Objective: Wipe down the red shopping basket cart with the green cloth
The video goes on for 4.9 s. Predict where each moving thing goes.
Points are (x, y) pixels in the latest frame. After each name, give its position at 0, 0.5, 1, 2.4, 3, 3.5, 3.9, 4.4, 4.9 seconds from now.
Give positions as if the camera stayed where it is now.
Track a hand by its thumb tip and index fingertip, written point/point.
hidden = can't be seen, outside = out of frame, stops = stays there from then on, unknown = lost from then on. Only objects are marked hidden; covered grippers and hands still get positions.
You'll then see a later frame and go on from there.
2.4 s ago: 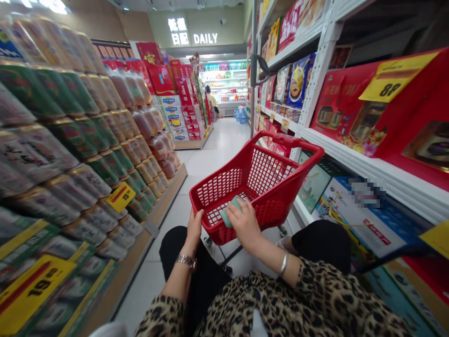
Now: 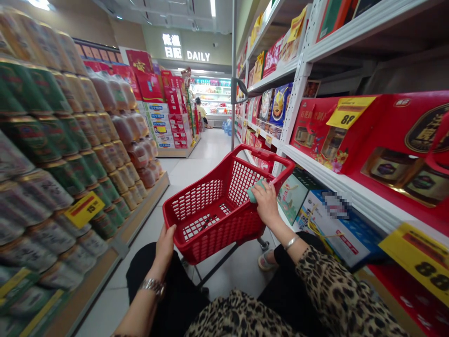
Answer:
red shopping basket cart: (223, 206) (224, 203) (229, 200) (237, 192) (239, 191) (228, 193) (217, 190) (205, 189) (200, 197)
green cloth: (255, 192) (221, 216) (212, 224) (242, 224) (271, 213) (258, 213) (244, 208) (242, 210) (248, 203)
left hand: (174, 224)/(172, 218) (173, 224)/(172, 218) (178, 223)/(165, 219) (216, 229)/(223, 214) (240, 230)/(242, 217) (221, 224)/(223, 219) (221, 221)/(223, 212) (220, 231)/(222, 211) (150, 192)/(133, 179)
right hand: (261, 197)/(249, 191) (223, 221)/(213, 215) (215, 227)/(204, 223) (246, 227)/(237, 220) (276, 221)/(263, 215) (264, 216)/(251, 211) (248, 215)/(237, 206) (249, 213)/(238, 208) (254, 205)/(246, 200)

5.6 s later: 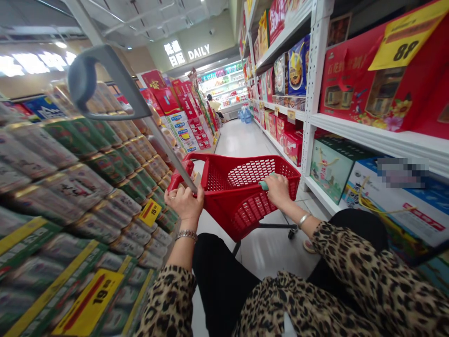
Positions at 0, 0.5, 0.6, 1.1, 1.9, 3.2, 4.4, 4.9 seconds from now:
red shopping basket cart: (237, 192) (247, 186) (248, 184) (245, 190) (252, 191) (251, 192) (254, 185) (249, 191)
green cloth: (265, 184) (225, 189) (227, 188) (265, 184) (256, 192) (292, 177) (242, 191) (249, 194)
left hand: (199, 186)/(197, 194) (214, 184)/(210, 194) (215, 184)/(210, 195) (216, 185)/(210, 198) (230, 193)/(222, 205) (233, 195)/(225, 202) (205, 155)/(224, 182) (192, 160)/(216, 185)
right hand: (271, 186)/(262, 184) (229, 191)/(219, 186) (234, 191)/(224, 185) (271, 187)/(262, 181) (263, 197)/(250, 189) (301, 182)/(289, 173) (250, 195)/(239, 187) (256, 197)/(245, 188)

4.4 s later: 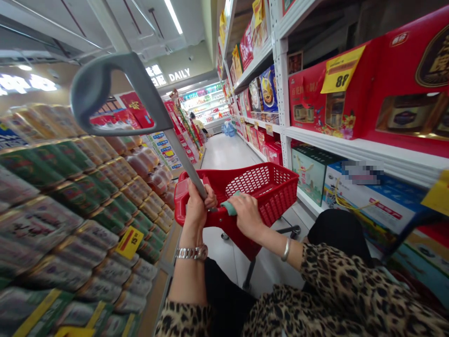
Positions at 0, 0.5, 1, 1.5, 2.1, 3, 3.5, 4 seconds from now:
red shopping basket cart: (240, 198) (236, 205) (235, 206) (237, 202) (235, 204) hidden hidden (235, 174)
green cloth: (231, 205) (237, 207) (265, 194) (273, 184) (252, 200) (215, 219) (247, 198) (261, 173)
left hand: (189, 174)/(210, 199) (176, 181)/(203, 203) (179, 180)/(204, 201) (183, 179)/(207, 199) (175, 182)/(202, 204) unknown
right hand: (239, 209)/(227, 202) (244, 210)/(233, 202) (274, 198)/(262, 191) (281, 188)/(270, 181) (261, 207)/(246, 194) (217, 225)/(209, 217) (248, 199)/(242, 197) (263, 173)/(257, 170)

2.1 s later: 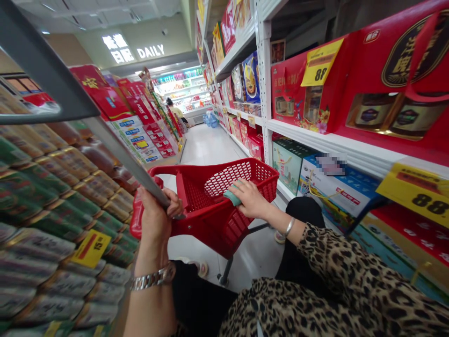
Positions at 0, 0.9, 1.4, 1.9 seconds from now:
red shopping basket cart: (214, 201) hidden hidden (215, 168)
green cloth: (233, 195) (193, 217) (228, 192) (242, 167)
right hand: (242, 201)/(227, 189) (195, 223)/(186, 215) (229, 194)/(223, 191) (245, 166)/(238, 164)

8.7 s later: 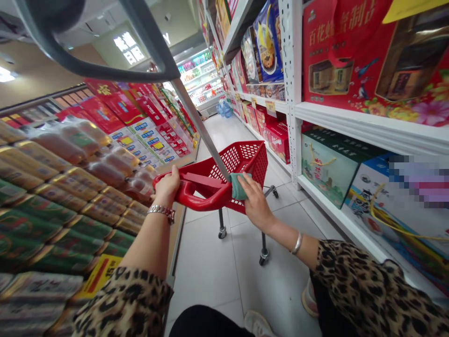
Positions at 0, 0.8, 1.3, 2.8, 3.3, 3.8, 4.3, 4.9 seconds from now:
red shopping basket cart: (224, 178) (233, 175) (246, 175) (228, 195) (229, 195) (234, 184) (237, 185) (242, 187)
green cloth: (239, 186) (262, 170) (270, 156) (286, 162) (267, 162) (225, 208) (265, 160) (261, 178)
left hand: (184, 168)/(176, 176) (206, 169)/(206, 171) (214, 166)/(219, 181) (186, 197)/(187, 195) (192, 221)/(193, 212) (212, 211)/(217, 208) unknown
right hand: (248, 195)/(235, 176) (263, 177)/(249, 161) (277, 168)/(261, 151) (290, 163)/(272, 156) (269, 165)/(257, 160) (224, 212)/(217, 209) (267, 166)/(255, 159) (265, 184)/(250, 176)

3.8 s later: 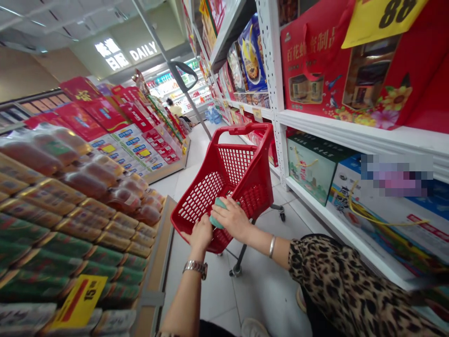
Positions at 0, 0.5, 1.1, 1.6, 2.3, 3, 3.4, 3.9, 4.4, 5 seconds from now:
red shopping basket cart: (226, 189) (229, 190) (233, 191) (234, 187) (236, 184) (225, 186) (218, 186) (213, 188) (216, 181) (217, 178)
green cloth: (218, 213) (255, 164) (251, 182) (236, 200) (253, 187) (247, 184) (234, 215) (241, 199) (242, 206) (252, 192)
right hand: (217, 217)/(209, 214) (257, 169)/(246, 163) (256, 186)/(241, 180) (240, 206)/(227, 200) (258, 193)/(243, 189) (250, 189)/(237, 187) (237, 221)/(224, 220) (239, 203)/(232, 203) (235, 216)/(225, 211) (251, 197)/(243, 196)

